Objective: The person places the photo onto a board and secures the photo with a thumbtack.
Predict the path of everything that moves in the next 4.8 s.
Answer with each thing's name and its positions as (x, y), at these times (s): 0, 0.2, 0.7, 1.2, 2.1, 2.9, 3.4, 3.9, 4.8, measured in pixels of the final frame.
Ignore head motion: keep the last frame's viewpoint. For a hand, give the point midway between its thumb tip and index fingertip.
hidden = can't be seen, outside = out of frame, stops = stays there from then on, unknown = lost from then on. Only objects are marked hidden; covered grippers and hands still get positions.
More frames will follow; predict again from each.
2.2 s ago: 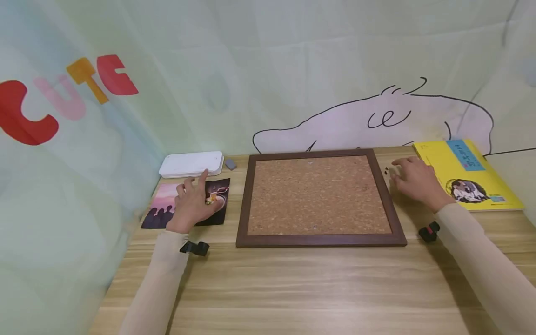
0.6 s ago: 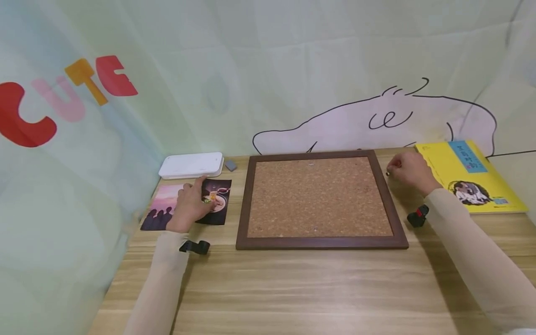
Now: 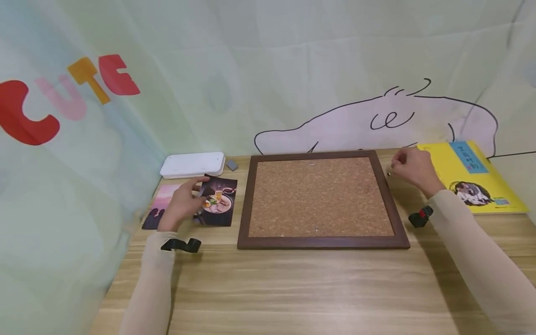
dark ramen bowl photo: (216, 201) (217, 196) (231, 190) (244, 187) (265, 189) (273, 191) (276, 194) stops
small thumbtack: (391, 167) (391, 164) (388, 162) (377, 160) (347, 167) (337, 169) (327, 168) (315, 166) (294, 173)
left hand: (197, 187) (199, 182) (211, 178) (222, 177) (243, 178) (252, 179) (255, 182) (256, 184) (257, 187)
right hand: (382, 163) (380, 161) (376, 158) (365, 158) (337, 166) (327, 169) (317, 166) (306, 167) (284, 172)

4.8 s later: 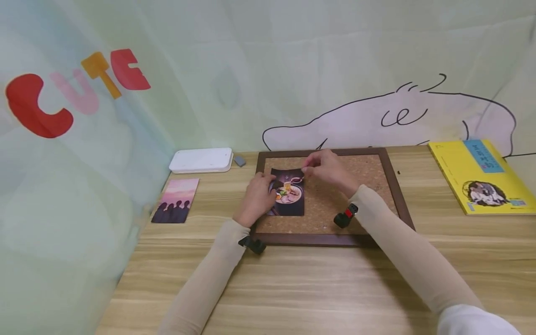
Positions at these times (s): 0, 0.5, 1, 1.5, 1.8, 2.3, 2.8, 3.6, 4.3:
small thumbtack: (302, 170) (296, 172) (292, 175) (289, 176) stops
right hand: (293, 169) (286, 171) (283, 174) (279, 176) (278, 177) (278, 175) (279, 173) (278, 174) (285, 164)

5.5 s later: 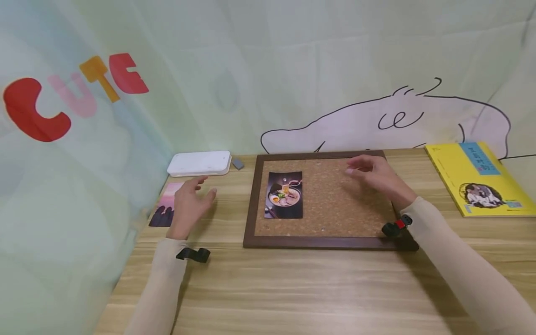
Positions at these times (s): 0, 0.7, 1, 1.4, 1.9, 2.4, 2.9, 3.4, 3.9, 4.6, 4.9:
pink sunset silhouette photo: (167, 205) (167, 205) (167, 205) (180, 202) (181, 202) (179, 203) (179, 202) (179, 203) (183, 203) stops
left hand: (202, 183) (173, 187) (167, 190) (164, 192) (165, 197) (167, 199) (168, 199) (167, 200) (163, 199) (166, 200) (168, 197)
right hand: (336, 168) (366, 164) (380, 164) (386, 171) (385, 174) (384, 175) (385, 175) (384, 172) (385, 174) (387, 171) (385, 170)

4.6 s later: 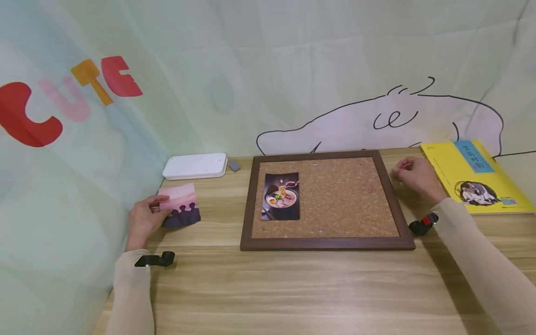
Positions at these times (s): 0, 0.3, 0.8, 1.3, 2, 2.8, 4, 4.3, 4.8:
pink sunset silhouette photo: (179, 206) (181, 205) (188, 199) (206, 196) (233, 189) (266, 184) (315, 187) (325, 188) (334, 190)
left hand: (162, 203) (164, 201) (172, 194) (191, 191) (214, 185) (245, 179) (293, 181) (301, 181) (309, 183)

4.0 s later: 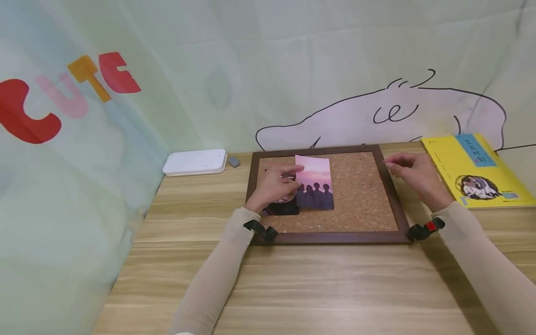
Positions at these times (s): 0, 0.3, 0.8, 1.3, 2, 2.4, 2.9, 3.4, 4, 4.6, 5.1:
pink sunset silhouette photo: (314, 182) (324, 183) (333, 186) (348, 187) (357, 187) stops
small thumbtack: (385, 163) (384, 165) (385, 166) (382, 167) (381, 167) (377, 167) (365, 168) (357, 171) stops
left hand: (292, 176) (300, 177) (308, 179) (324, 180) (333, 182) stops
right hand: (374, 162) (372, 163) (374, 164) (371, 165) (370, 166) (365, 166) (355, 168) (348, 171) stops

